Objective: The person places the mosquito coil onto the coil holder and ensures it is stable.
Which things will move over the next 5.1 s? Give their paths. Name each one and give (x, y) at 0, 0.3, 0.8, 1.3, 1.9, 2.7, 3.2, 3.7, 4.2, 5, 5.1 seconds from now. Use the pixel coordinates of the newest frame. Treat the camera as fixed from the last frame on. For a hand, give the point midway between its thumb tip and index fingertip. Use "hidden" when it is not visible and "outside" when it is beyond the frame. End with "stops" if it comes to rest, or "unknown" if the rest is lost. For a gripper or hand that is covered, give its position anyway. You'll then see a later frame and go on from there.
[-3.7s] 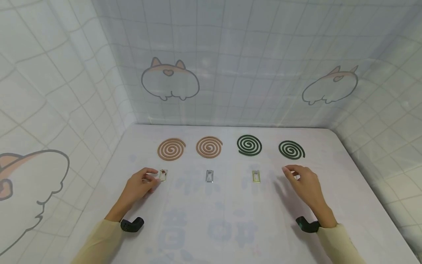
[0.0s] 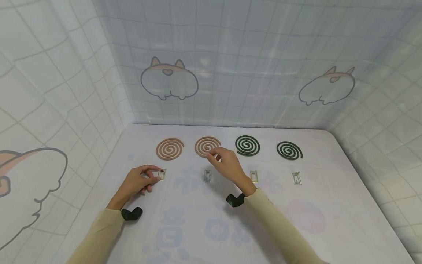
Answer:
right hand: (200, 156) (190, 156) (174, 160) (163, 161) (161, 158) (168, 151) stops

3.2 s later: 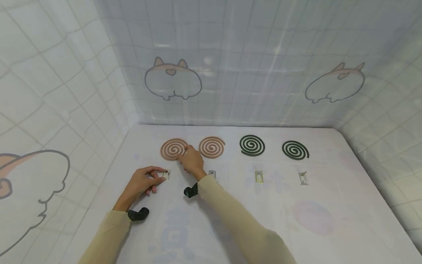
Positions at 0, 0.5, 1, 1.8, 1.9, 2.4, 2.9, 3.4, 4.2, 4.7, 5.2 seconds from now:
brown spiral mosquito coil: (174, 150) (174, 150) (174, 149) (173, 150) (173, 150) (169, 150) (170, 151) (172, 154) (170, 155) (167, 155) (163, 156)
right hand: (175, 150) (176, 150) (174, 150) (175, 150) (174, 151) (171, 149) (170, 146) (167, 151) (162, 155) (160, 154) (156, 155)

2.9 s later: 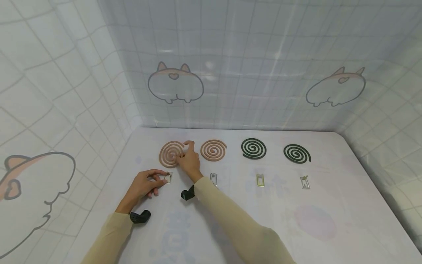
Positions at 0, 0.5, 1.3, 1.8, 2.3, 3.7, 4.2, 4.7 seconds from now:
brown spiral mosquito coil: (172, 154) (174, 156) (172, 158) (169, 158) (165, 159) (162, 166) stops
right hand: (172, 149) (169, 153) (164, 157) (162, 157) (158, 158) (155, 166) (156, 168) (157, 170)

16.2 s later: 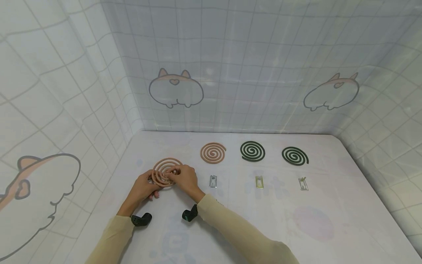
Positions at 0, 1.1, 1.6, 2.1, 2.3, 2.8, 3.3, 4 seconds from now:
left hand: (156, 180) (152, 179) (151, 181) (148, 182) (147, 183) (149, 185) (158, 189) (167, 193)
right hand: (159, 174) (160, 174) (164, 174) (166, 174) (168, 173) (172, 170) (178, 169) (189, 165)

